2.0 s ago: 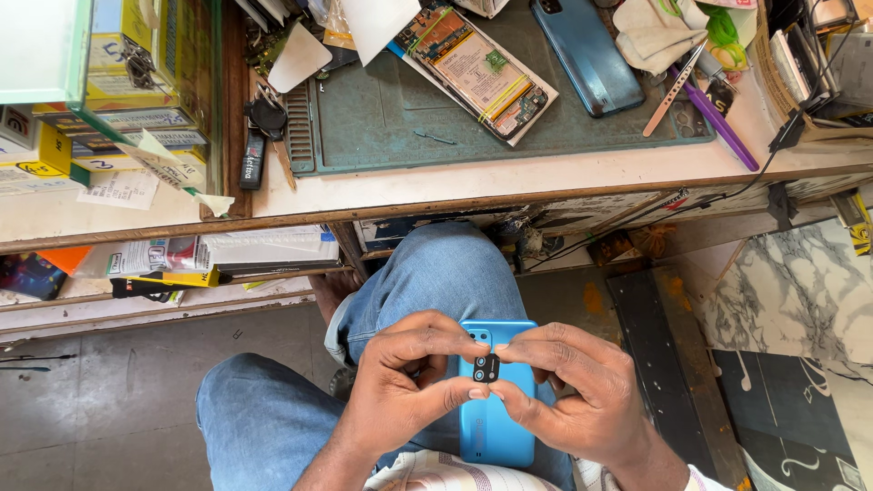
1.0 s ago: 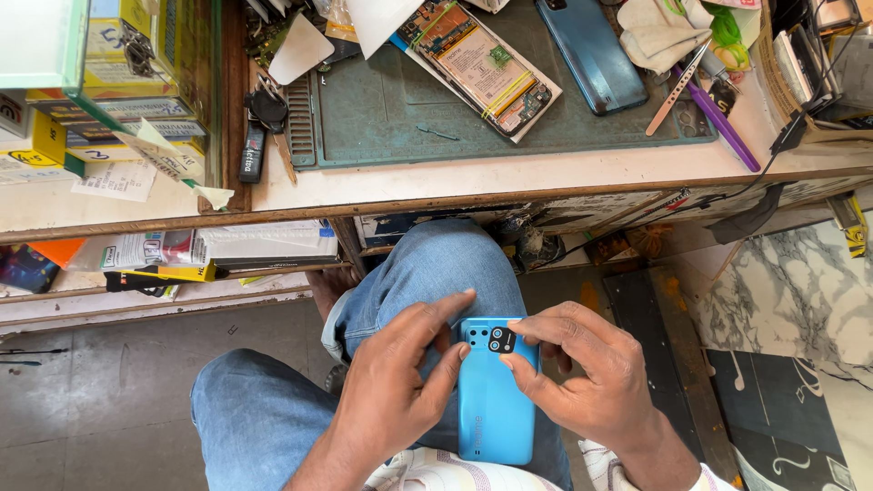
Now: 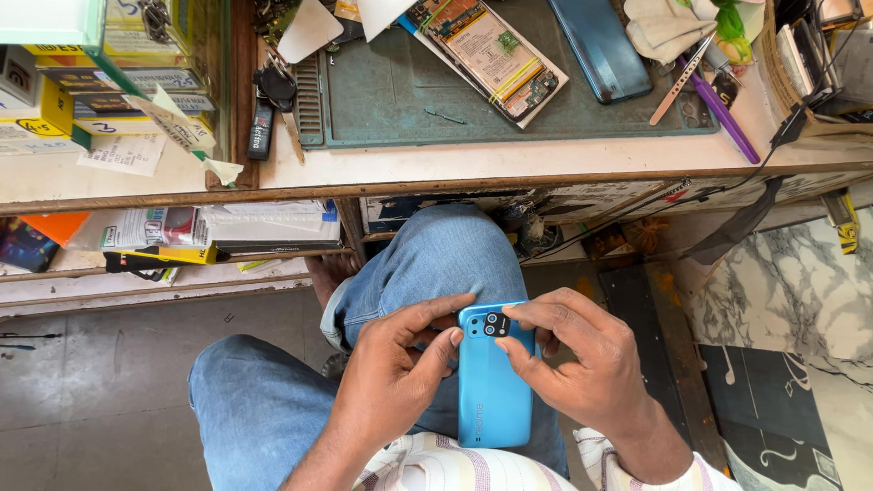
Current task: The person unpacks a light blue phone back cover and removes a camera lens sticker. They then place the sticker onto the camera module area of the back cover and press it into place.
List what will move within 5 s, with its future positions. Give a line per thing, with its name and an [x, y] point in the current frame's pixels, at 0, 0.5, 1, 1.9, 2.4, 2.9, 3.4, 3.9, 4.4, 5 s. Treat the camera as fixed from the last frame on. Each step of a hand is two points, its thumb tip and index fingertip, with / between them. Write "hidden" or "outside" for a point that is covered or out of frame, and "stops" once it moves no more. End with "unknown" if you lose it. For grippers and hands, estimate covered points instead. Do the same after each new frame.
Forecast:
black camera lens sticker: [496, 325] [492, 325] [484, 325] [482, 322] [492, 335] [491, 332] [490, 333] [489, 333] [483, 333] [478, 335]
left hand: [459, 334]/[468, 301] [464, 331]/[473, 295] [467, 328]/[477, 295] [472, 325]/[473, 299] [480, 340]/[484, 312] [478, 340]/[480, 300] [478, 338]/[480, 320] [490, 338]/[482, 323] [488, 335]/[479, 319] [478, 347]/[474, 311]
right hand: [500, 348]/[510, 310] [499, 349]/[508, 309] [496, 346]/[499, 311] [495, 346]/[498, 297] [501, 331]/[498, 300] [506, 330]/[493, 314] [498, 333]/[493, 311] [519, 327]/[494, 311] [511, 326]/[489, 310] [517, 332]/[496, 306]

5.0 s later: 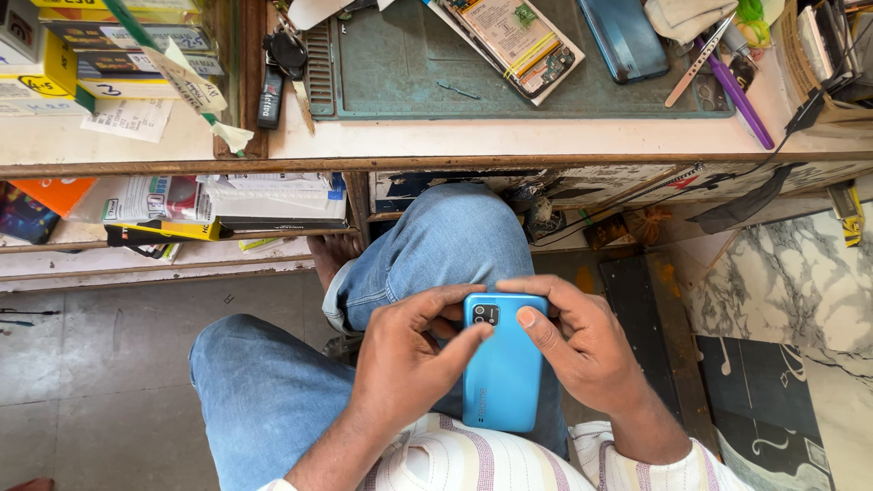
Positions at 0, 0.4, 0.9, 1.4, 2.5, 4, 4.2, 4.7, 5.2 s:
light blue phone back cover: [502, 361] [492, 358] [490, 357] [487, 356] [500, 330] [481, 335] [475, 335] [479, 333] [492, 329]
black camera lens sticker: [484, 315] [473, 313] [466, 312] [465, 310] [463, 286] [447, 279] [443, 281] [443, 279] [456, 271]
left hand: [484, 327]/[480, 292] [466, 312]/[467, 293] [472, 312]/[464, 301] [456, 306]/[464, 288] [451, 303]/[459, 261] [437, 288]/[442, 250] [436, 293]/[441, 254] [436, 298]/[436, 255] [441, 302]/[438, 262]
right hand: [523, 313]/[503, 288] [514, 325]/[505, 273] [507, 327]/[499, 276] [509, 318]/[500, 275] [519, 316]/[527, 250] [506, 327]/[510, 268] [501, 332]/[505, 273] [504, 330]/[507, 270] [519, 322]/[523, 262]

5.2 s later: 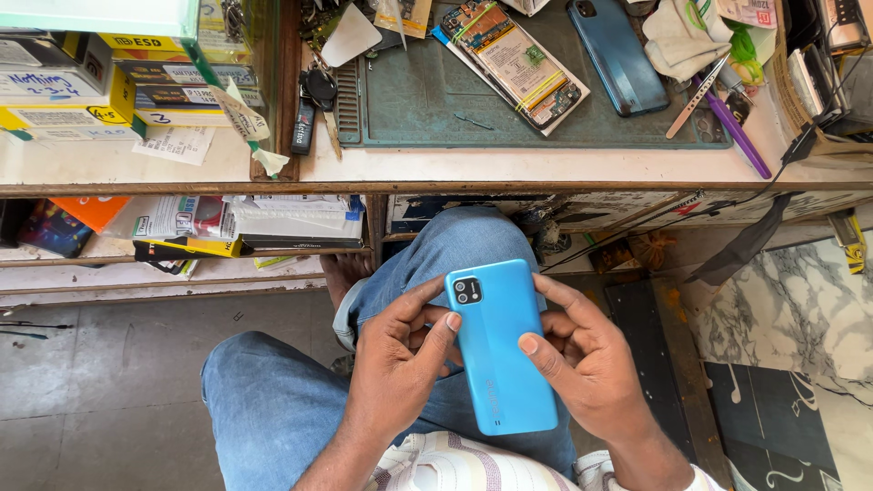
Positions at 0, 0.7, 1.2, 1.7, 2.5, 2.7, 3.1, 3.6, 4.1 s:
light blue phone back cover: [502, 348] [441, 387] [462, 375] [459, 375] [452, 357] [456, 347] [477, 323] [483, 321] [480, 299]
thin blue side button strip: [475, 121] [475, 121] [475, 121] [475, 121] [475, 121] [475, 121] [475, 121] [473, 122] [552, 211]
left hand: [453, 320]/[450, 281] [418, 332]/[452, 264] [461, 326]/[471, 318] [459, 324]/[464, 323] [435, 308]/[443, 302] [432, 312]/[444, 298] [439, 310]/[448, 296] [462, 337]/[451, 289] [470, 323]/[405, 223]
right hand: [528, 341]/[532, 283] [448, 405]/[448, 338] [503, 336]/[506, 314] [498, 337]/[492, 321] [507, 341]/[497, 313] [506, 357]/[500, 318] [541, 262]/[538, 243] [485, 127]/[498, 122] [563, 227]/[565, 225]

